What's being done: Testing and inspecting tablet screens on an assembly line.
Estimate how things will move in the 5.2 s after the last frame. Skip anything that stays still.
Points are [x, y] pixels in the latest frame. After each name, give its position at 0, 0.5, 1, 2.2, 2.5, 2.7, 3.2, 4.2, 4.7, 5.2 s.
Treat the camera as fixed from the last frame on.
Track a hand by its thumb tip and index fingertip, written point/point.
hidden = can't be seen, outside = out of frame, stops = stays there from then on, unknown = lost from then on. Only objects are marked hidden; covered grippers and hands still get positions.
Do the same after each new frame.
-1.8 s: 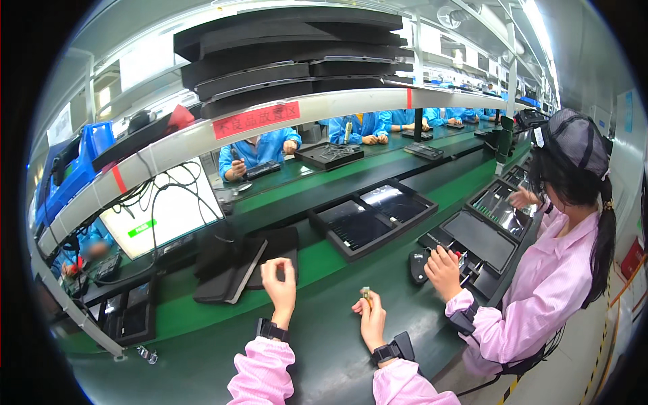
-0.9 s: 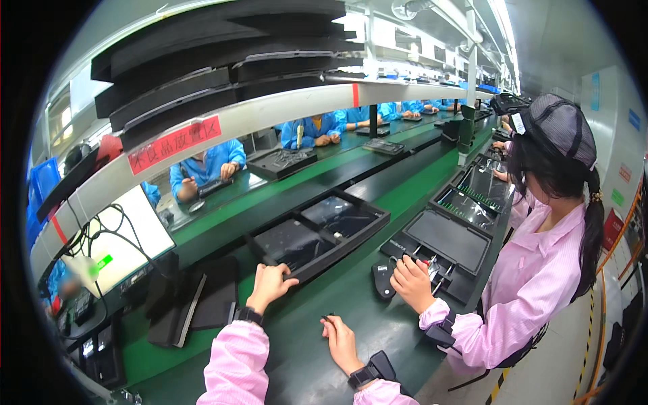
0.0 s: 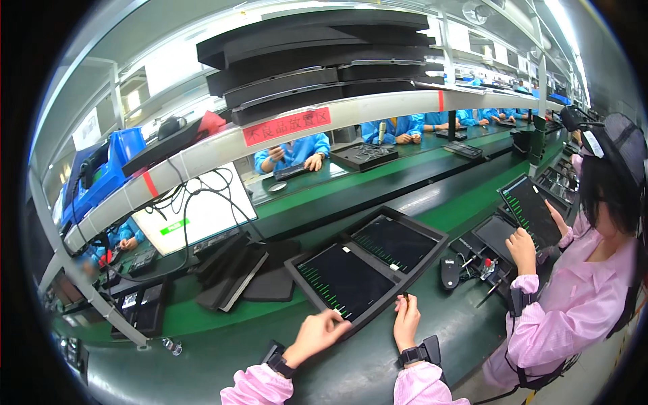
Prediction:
black two-slot foam tray: [371, 262] [364, 263] [355, 269] [262, 388] stops
film-covered black tablet: [344, 281] [339, 283] [328, 286] [232, 403] [232, 403] [232, 403] [232, 403] [241, 396] [240, 381] [233, 363]
film-covered black tablet: [395, 243] [387, 243] [379, 248] [306, 384] [306, 384] [311, 382] [308, 398] [298, 385] stops
small yellow test plug: [403, 296] [402, 296] [406, 294] [379, 377] [358, 377] [366, 375] [377, 388] hidden hidden hidden
left hand: [342, 325]/[332, 321] [322, 291]/[323, 298] [309, 302]/[308, 302] outside outside outside outside outside outside [272, 404]/[266, 401]
right hand: [403, 299]/[400, 296] [403, 297]/[399, 298] [405, 298]/[402, 298] [381, 381]/[379, 378] [359, 381]/[361, 380] [364, 379]/[365, 379] [376, 393]/[374, 398] outside outside outside

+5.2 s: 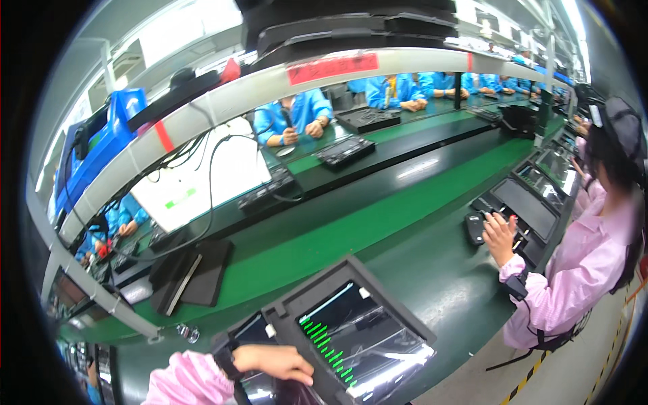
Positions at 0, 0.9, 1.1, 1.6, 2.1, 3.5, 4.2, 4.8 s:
film-covered black tablet: [261, 342] [271, 375] [268, 383] stops
small yellow test plug: hidden hidden hidden hidden hidden hidden [440, 363] [441, 349]
left hand: [313, 384]/[303, 380] outside outside outside outside outside/[324, 404] outside outside
right hand: outside outside outside outside outside outside [438, 369]/[434, 357] [444, 348]/[433, 340]

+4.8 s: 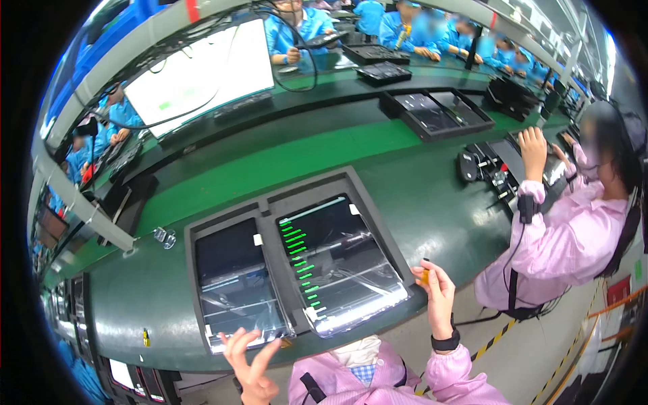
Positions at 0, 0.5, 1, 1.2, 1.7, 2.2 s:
small yellow test plug: [425, 273] [401, 310] [399, 312] [399, 312] [400, 306] [407, 297]
left hand: [266, 380]/[274, 344] [352, 392]/[357, 355] [361, 391]/[365, 356] unknown
right hand: [430, 271]/[418, 263] [401, 320]/[409, 314] [400, 321]/[408, 317] [401, 320]/[406, 316] [400, 310]/[407, 300] [409, 296]/[408, 294]

